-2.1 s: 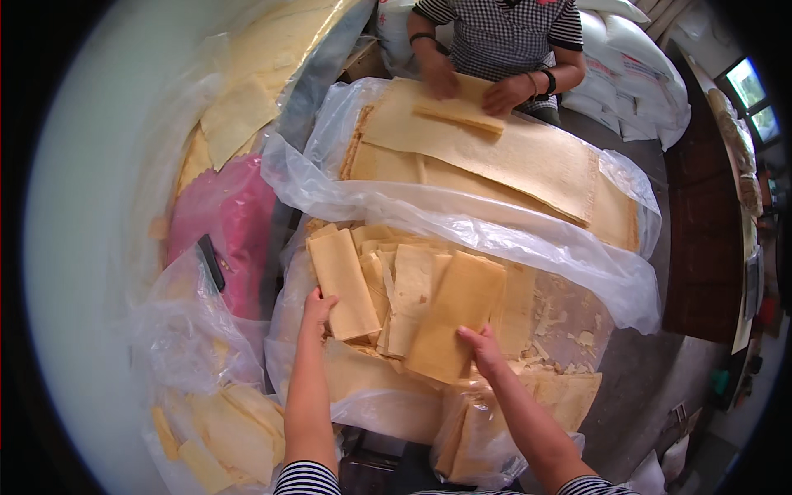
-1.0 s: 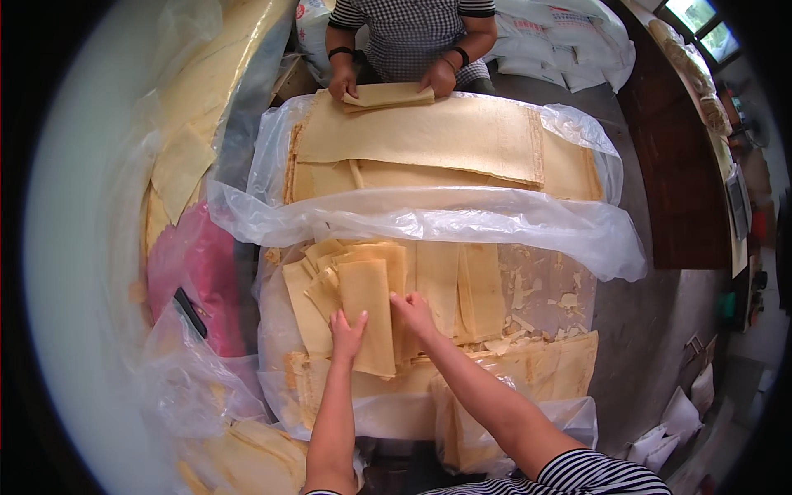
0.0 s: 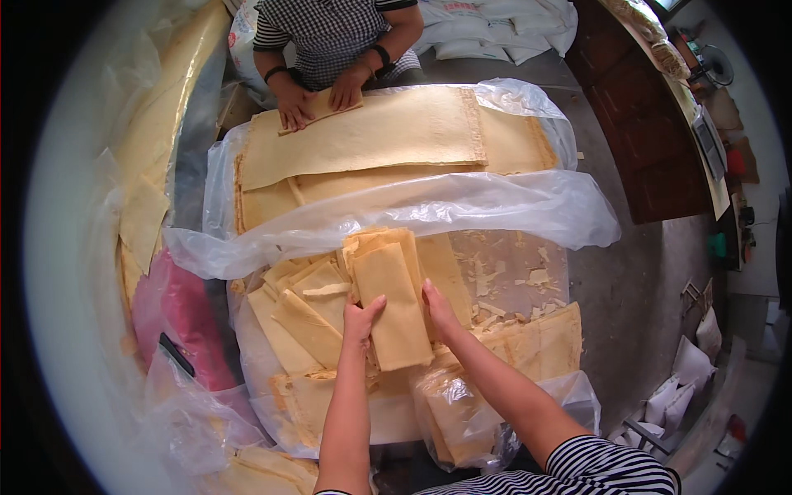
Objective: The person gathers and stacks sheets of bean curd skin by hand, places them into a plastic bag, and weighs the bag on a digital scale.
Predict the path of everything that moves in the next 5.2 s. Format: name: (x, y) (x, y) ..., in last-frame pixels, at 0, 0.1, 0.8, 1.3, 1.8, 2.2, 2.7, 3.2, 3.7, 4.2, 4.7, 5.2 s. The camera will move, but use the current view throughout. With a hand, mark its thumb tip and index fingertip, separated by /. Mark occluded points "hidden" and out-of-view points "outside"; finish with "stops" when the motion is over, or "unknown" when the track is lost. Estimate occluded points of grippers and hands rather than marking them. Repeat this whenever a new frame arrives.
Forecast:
thick stack of bean curd sheets: (391, 298) (390, 297) (376, 325) (340, 324) (323, 349) (386, 323) (479, 320) (481, 324) (486, 292) (559, 343) (544, 444) (523, 410)
folded bean curd sheet: (321, 108) (321, 108) (321, 108) (365, 307) (371, 296) hidden hidden hidden hidden hidden hidden hidden
left hand: (385, 301)/(374, 286) (383, 294)/(365, 282) (335, 330)/(350, 319) (342, 326)/(332, 314) (293, 360)/(309, 332) (361, 333)/(361, 304) (463, 344)/(447, 285) (469, 338)/(459, 281) (476, 326)/(469, 282) (522, 435)/(505, 386) (483, 487)/(483, 473) (515, 488)/(506, 469)
right hand: (421, 285)/(408, 290) (415, 285)/(409, 291) (384, 322)/(375, 314) (389, 312)/(390, 306) (399, 314)/(393, 299) (422, 319)/(408, 303) (493, 336)/(509, 284) (492, 320)/(499, 289) (493, 316)/(496, 286) (578, 353)/(567, 305) (536, 457)/(506, 445) (511, 408)/(497, 402)

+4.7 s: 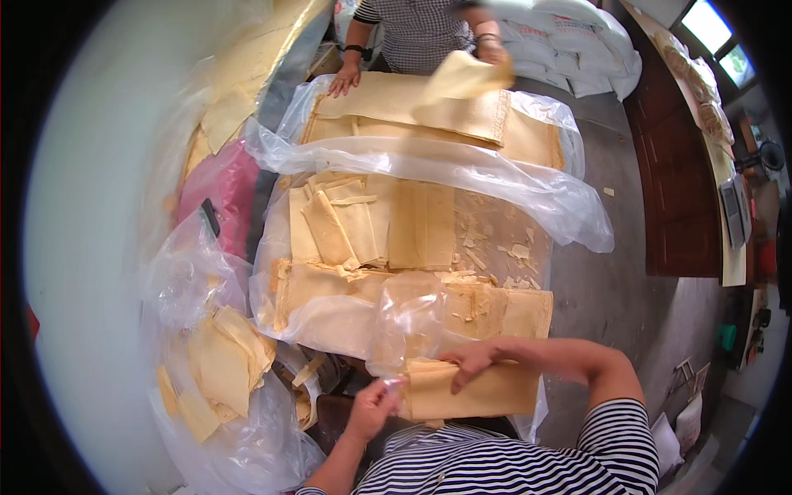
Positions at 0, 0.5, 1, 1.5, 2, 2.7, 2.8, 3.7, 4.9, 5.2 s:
thick stack of bean curd sheets: (470, 389) (461, 338) (432, 391) (456, 336) (419, 340) (401, 333) (401, 330) (412, 329) stops
clear plastic bag: (406, 324) (399, 350) (388, 345) (406, 342) (407, 345) (399, 336) (400, 336) (413, 338) stops
small stack of bean curd sheets: (423, 225) (423, 225) (423, 225) (423, 225) (423, 225) (423, 225) (423, 225) (423, 225) (442, 233) (445, 233)
left hand: (397, 395)/(403, 381) (430, 435)/(429, 407) (391, 417)/(350, 394) (415, 424)/(390, 401) (434, 435)/(411, 410) (424, 398)/(422, 373) (425, 386)/(423, 362) (429, 384)/(426, 357) (421, 386)/(423, 362) (421, 378)/(425, 361)
right hand: (457, 393)/(437, 376) (449, 324)/(442, 325) (418, 366)/(411, 380) (468, 317)/(459, 323) (438, 325)/(430, 319) (410, 342)/(414, 323) (409, 342)/(414, 325) (430, 242)/(439, 237) (450, 237)/(453, 227) (457, 243)/(457, 235)

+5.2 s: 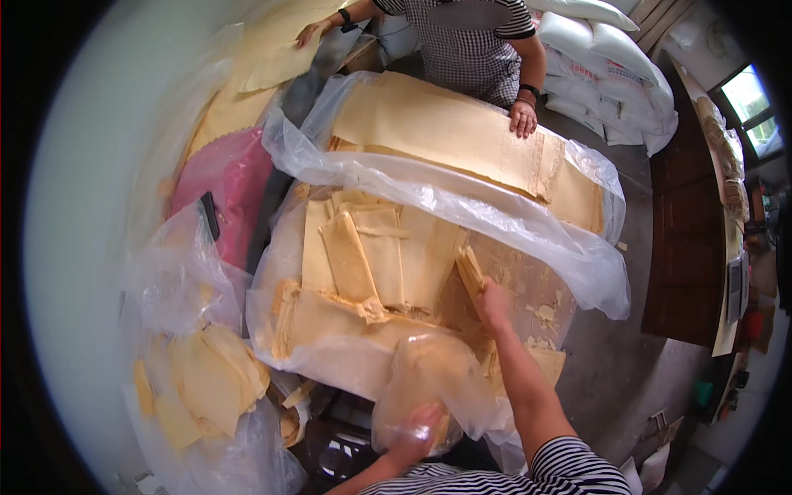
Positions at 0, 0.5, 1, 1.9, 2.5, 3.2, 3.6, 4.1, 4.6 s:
thick stack of bean curd sheets: (431, 384) (419, 420) (407, 429) (423, 440) (628, 474) (741, 383) (767, 338) (775, 293) (773, 286)
clear plastic bag: (433, 391) (411, 416) (415, 424) (426, 438) (627, 475) (742, 382) (769, 336) (775, 293) (773, 285)
small stack of bean curd sheets: (474, 282) (481, 467) (413, 423) hidden hidden hidden hidden hidden hidden
left hand: (433, 431)/(440, 416) (387, 449)/(369, 425) (382, 485)/(355, 459) (376, 478)/(377, 462) (622, 465)/(625, 446) (751, 352)/(758, 336) unknown
right hand: (484, 293)/(485, 285) (470, 428)/(470, 413) (435, 416)/(430, 415) (518, 384)/(513, 386) (643, 472)/(635, 470) (742, 400)/(742, 391) unknown

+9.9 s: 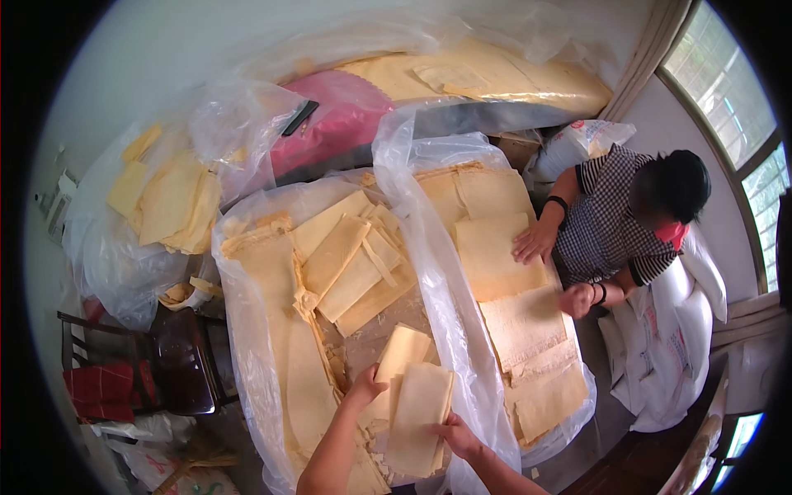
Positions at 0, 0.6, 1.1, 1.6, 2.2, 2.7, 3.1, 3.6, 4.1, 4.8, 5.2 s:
bundle of folded bean curd sheets: (412, 402) (479, 470) outside hidden hidden hidden hidden hidden hidden hidden hidden
left hand: (386, 384)/(384, 369) (450, 467)/(455, 451) outside outside unknown
right hand: (427, 430)/(421, 420) (479, 471)/(489, 447) outside unknown

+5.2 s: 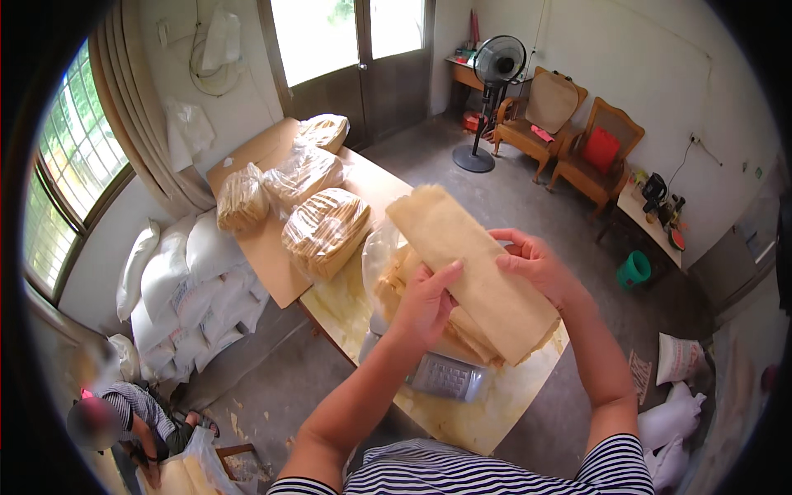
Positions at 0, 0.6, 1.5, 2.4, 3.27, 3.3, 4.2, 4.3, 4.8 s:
folded bean curd sheet: (473, 273) (436, 281) (510, 275) (344, 420) (276, 467) (276, 468) (302, 432) (299, 433) (276, 451)
left hand: (458, 265)/(465, 251) (432, 293)/(440, 269) (415, 321)/(418, 312) (343, 436)/(338, 419) (269, 463)/(267, 449) (269, 462)/(270, 447) (271, 440)/(290, 426) (274, 442)/(289, 430) (252, 455)/(260, 446)
right hand: (498, 258)/(486, 239) (482, 296)/(478, 253) (542, 278)/(537, 249) (360, 420)/(351, 407) (283, 477)/(278, 464) (282, 478)/(277, 463) (323, 416)/(323, 417) (315, 419)/(316, 421) (282, 439)/(281, 441)

